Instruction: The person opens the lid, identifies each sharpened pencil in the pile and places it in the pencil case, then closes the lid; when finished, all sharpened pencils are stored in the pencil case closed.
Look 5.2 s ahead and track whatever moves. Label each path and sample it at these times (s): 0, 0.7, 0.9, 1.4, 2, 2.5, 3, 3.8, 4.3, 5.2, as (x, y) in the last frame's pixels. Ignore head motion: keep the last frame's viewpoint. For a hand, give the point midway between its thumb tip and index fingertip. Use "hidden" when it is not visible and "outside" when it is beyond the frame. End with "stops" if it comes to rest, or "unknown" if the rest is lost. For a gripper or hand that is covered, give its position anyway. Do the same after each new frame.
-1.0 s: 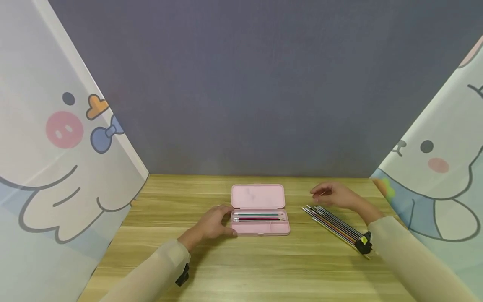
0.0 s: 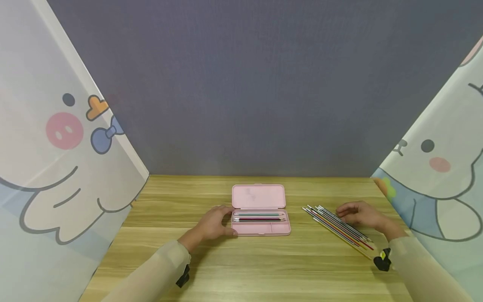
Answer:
dark blue pencil: hidden (342, 220) (342, 219) (342, 215) (311, 202) (274, 211) (262, 218) (258, 220) stops
right hand: (344, 220) (343, 221) (343, 221) (342, 217) (309, 203) (271, 214) (259, 220) (258, 222) (261, 218) (318, 205)

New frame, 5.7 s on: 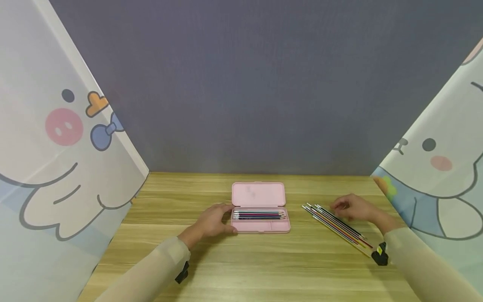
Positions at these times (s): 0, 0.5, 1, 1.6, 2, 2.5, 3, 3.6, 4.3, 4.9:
dark green pencil: hidden (340, 220) (340, 219) (342, 219) (333, 210) (291, 203) (265, 211) (260, 218) stops
right hand: (337, 215) (338, 219) (339, 219) (340, 220) (330, 210) (289, 204) (257, 212) (255, 222) (255, 223) (275, 212)

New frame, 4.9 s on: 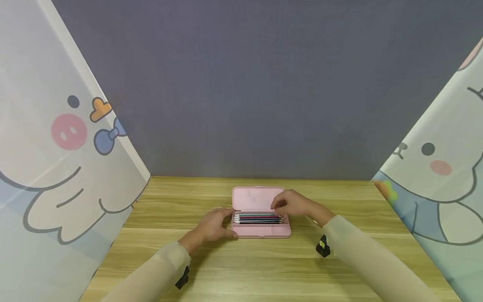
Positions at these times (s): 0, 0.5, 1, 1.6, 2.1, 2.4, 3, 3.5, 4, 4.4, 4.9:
black pencil: hidden hidden (338, 225) (338, 225) (338, 223) (337, 221) (314, 210) (276, 213) (262, 222) stops
right hand: (275, 215) (317, 208) (335, 218) (337, 225) (337, 225) (336, 223) (312, 212) (272, 216) (257, 222) (255, 223) (259, 222)

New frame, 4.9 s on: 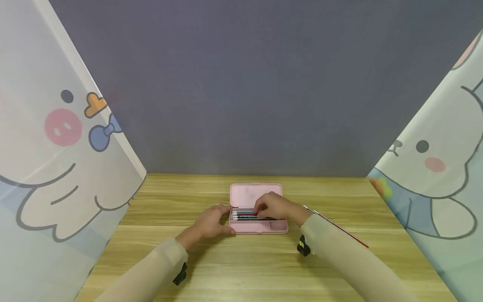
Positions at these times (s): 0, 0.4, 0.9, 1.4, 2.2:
left hand: (233, 224) (234, 224) (232, 215) stops
right hand: (257, 219) (278, 208) (285, 212) (285, 218) (287, 218)

